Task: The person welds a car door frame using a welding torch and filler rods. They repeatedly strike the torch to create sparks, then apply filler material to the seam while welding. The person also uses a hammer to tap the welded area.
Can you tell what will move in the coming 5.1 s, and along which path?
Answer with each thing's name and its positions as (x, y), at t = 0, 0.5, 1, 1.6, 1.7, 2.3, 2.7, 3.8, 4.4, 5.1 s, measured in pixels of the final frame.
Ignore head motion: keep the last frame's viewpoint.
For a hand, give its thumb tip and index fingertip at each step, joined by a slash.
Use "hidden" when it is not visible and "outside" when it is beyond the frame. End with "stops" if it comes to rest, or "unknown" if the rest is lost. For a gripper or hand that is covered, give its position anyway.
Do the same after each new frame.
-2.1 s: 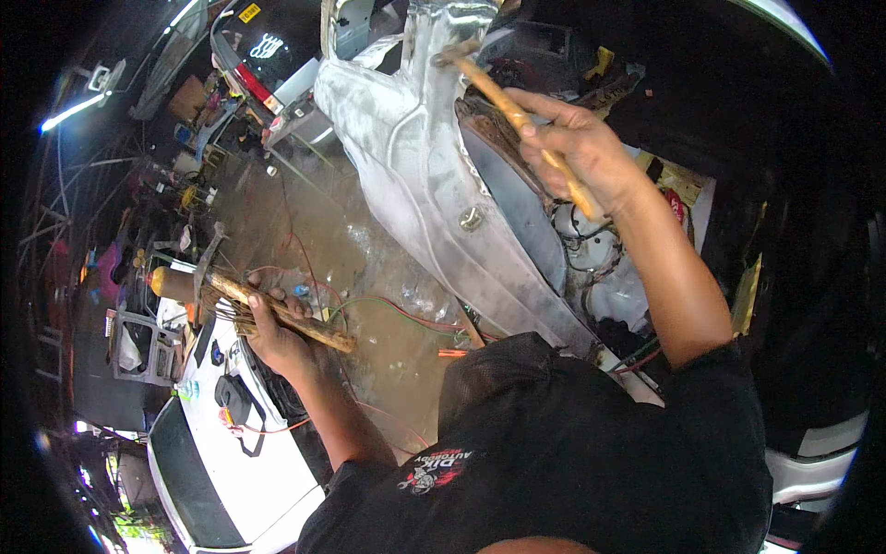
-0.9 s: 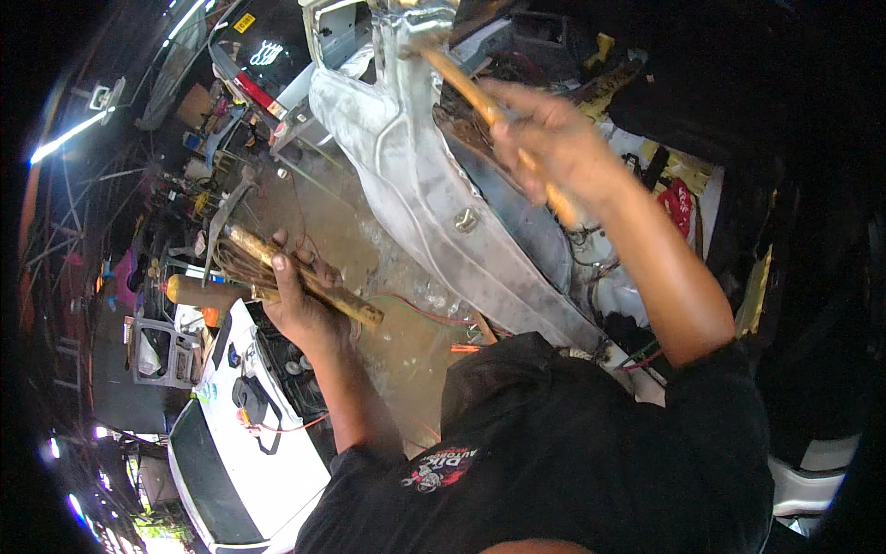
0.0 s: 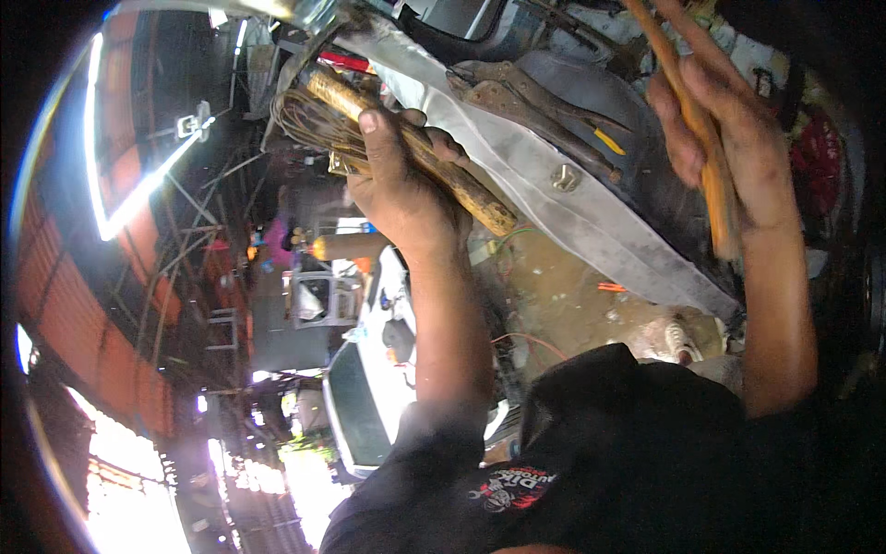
hammer with smooth yellow wooden handle: (681, 86) (549, 48) (527, 21) (509, 62) (530, 26) (511, 73) (516, 76) (527, 75) (535, 76) (774, 213)
pick hammer with worn dark wooden handle: (399, 138) (425, 133) (436, 137) (459, 137) (461, 134) (464, 138) (475, 140) (491, 150) (502, 153) (680, 214)
coil of filler wire: (318, 122) (333, 123) (349, 127) (372, 128) (373, 125) (380, 130) (393, 131) (417, 145) (426, 146) hidden
small lighter: (347, 163) (359, 165) (372, 168) hidden hidden hidden hidden (436, 172) hidden hidden
left hand: (362, 119)/(396, 106) (370, 126)/(389, 89) (384, 124)/(395, 99) (416, 121)/(417, 102) (417, 118)/(418, 100) (422, 124)/(427, 104) (430, 127)/(436, 105) (450, 136)/(458, 116) (460, 140)/(471, 118) (676, 240)/(666, 214)
right hand: (688, 62)/(648, 27) (537, 37)/(503, 6) (537, 31)/outside (539, 46)/outside (543, 22)/outside (534, 62)/(503, 6) (541, 66)/(508, 14) (540, 88)/(507, 43) (540, 86)/(512, 43) (782, 234)/(769, 185)

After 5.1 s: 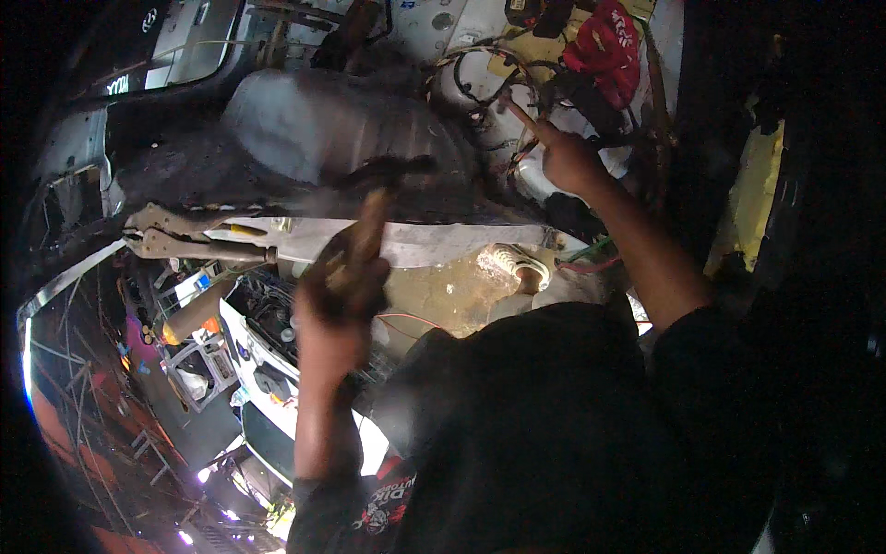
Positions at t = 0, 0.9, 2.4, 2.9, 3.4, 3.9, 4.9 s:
pick hammer with worn dark wooden handle: (364, 242) (478, 173) stops
brass welding torch: (656, 104) (661, 99) (486, 172) (503, 149) (512, 142) (487, 163) (493, 158)
left hand: (376, 266)/(363, 236) (498, 149)/(480, 137) (293, 54)/(360, 34) (309, 74)/(335, 61) (314, 74)/(326, 81) (297, 48)/(349, 30) (376, 103)/(357, 90)
right hand: (551, 152)/(519, 108) (654, 141)/(652, 134) (558, 313)/(554, 277) (556, 300)/(555, 256) (556, 295)/(556, 250) (559, 311)/(552, 265) (556, 308)/(550, 257)

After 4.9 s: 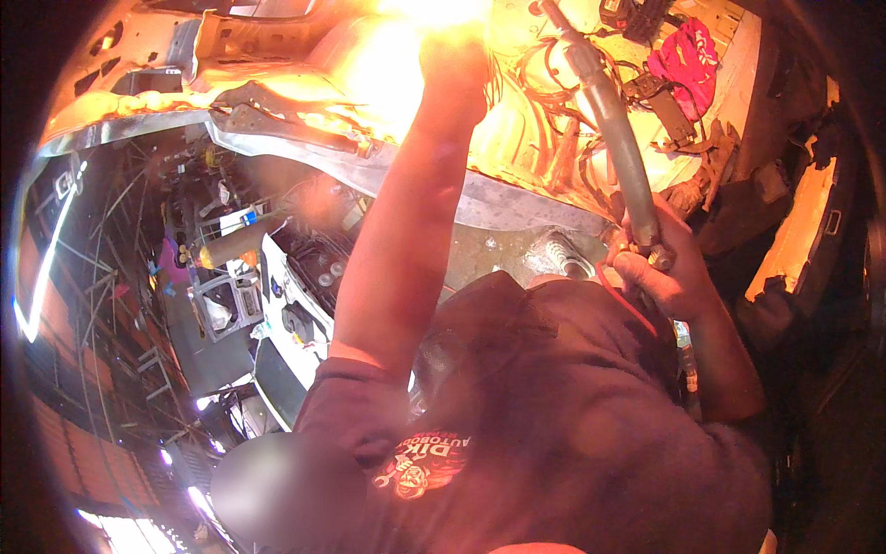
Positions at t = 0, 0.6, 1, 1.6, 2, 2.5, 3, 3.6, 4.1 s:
coil of filler wire: hidden (326, 117) (281, 123) (295, 88) (282, 93) (290, 129) (301, 171) (99, 252) (67, 271)
brass welding torch: (598, 94) (621, 26) (491, 40) (443, 118) (428, 143) (434, 108) outside (403, 11) (312, 85)
small lighter: hidden (310, 173) (276, 134) (232, 82) (225, 92) hidden hidden (135, 241) (96, 286)
left hand: (485, 55)/(469, 40) (359, 176)/(320, 130) (233, 142)/(261, 115) (235, 88)/(226, 70) (231, 104)/(212, 84) (248, 154)/(238, 107) (276, 184)/(301, 148) (90, 335)/(134, 240) unknown
right hand: (620, 260)/(622, 213) (674, 185)/(669, 158) (604, 246)/(619, 212) (594, 289)/(609, 269) (600, 301)/(612, 276) (630, 303)/(653, 278) (667, 210)/(672, 157) (610, 125)/(604, 128) (559, 163)/(551, 154)

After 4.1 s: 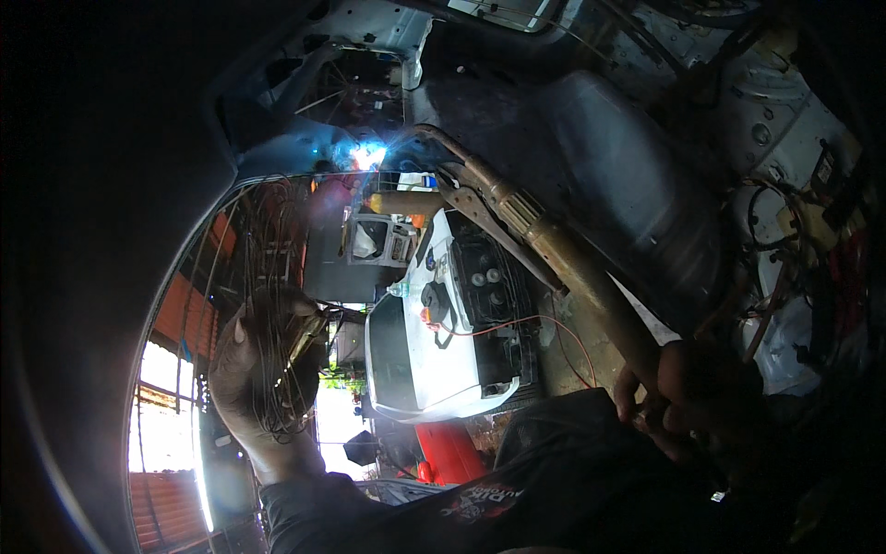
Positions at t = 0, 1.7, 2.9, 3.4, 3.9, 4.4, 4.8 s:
coil of filler wire: (277, 312) (265, 265) (269, 272) (275, 268) (289, 260) (295, 264) (297, 267)
brass welding torch: (543, 235) (521, 231) stops
left hand: (234, 328)/(283, 291) (223, 263)/(258, 239) (231, 253)/(265, 244) (236, 258)/(269, 243) (253, 251)/(284, 241) (266, 261)/(295, 245) (269, 260)/(300, 252)
right hand: (660, 437)/(669, 414) (644, 427)/(661, 390) (643, 432)/(662, 396) (637, 430)/(657, 397) (647, 427)/(666, 396) (644, 434)/(662, 405) (646, 434)/(665, 405)

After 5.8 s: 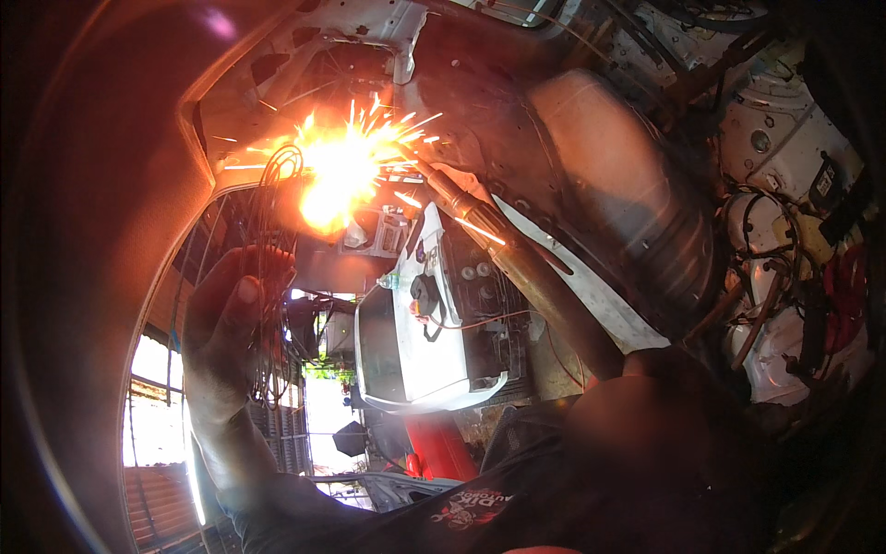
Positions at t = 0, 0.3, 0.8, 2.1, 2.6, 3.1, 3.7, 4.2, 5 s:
coil of filler wire: (274, 274) (277, 272) (281, 277) (377, 285) (286, 310) (280, 311) (277, 305) (290, 318) (382, 371)
brass welding torch: (500, 241) (500, 240) (501, 243) (582, 227) (543, 245) (507, 253) (505, 255) (517, 245) (815, 329)
left hand: (249, 274)/(276, 259) (248, 271)/(278, 259) (253, 282)/(279, 254) (352, 356)/(357, 296) (269, 331)/(301, 276) (280, 361)/(297, 292) (277, 351)/(295, 284) (299, 387)/(309, 305) (377, 408)/(387, 374)
right hand: (617, 439)/(635, 412) (619, 434)/(638, 408) (627, 435)/(648, 410) (672, 444)/(674, 410) (658, 417)/(646, 384) (663, 392)/(639, 363) (704, 379)/(670, 357) (703, 365)/(664, 343) (776, 414)/(747, 376)

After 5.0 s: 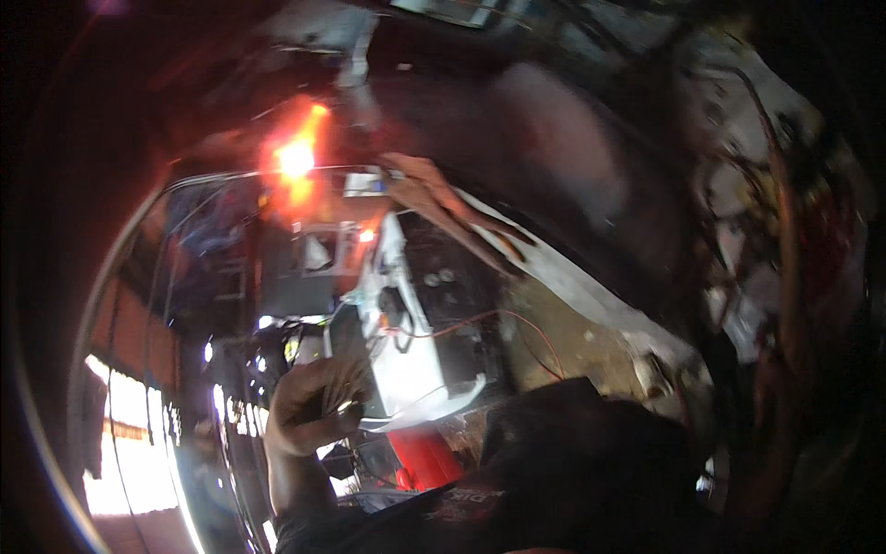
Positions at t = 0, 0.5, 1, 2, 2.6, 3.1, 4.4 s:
hammer with smooth yellow wooden handle: (726, 277) (726, 277) (726, 277) (377, 249) (385, 236) (383, 245) (479, 297)
coil of filler wire: (346, 381) (420, 392) (451, 410) hidden hidden hidden hidden
brass welding torch: (789, 256) (832, 308) hidden hidden hidden hidden hidden
left hand: (347, 421)/(351, 382) (405, 429)/(419, 402) (430, 433)/(440, 410) (453, 401)/(457, 385) (449, 398)/(454, 386) (456, 400)/(459, 387) (470, 413)/(473, 408)
right hand: (769, 350)/(728, 321) (835, 330)/(834, 310) (762, 300)/(782, 274) (421, 278)/(416, 185) (432, 271)/(419, 183) (423, 282)/(411, 190) (547, 339)/(526, 283)

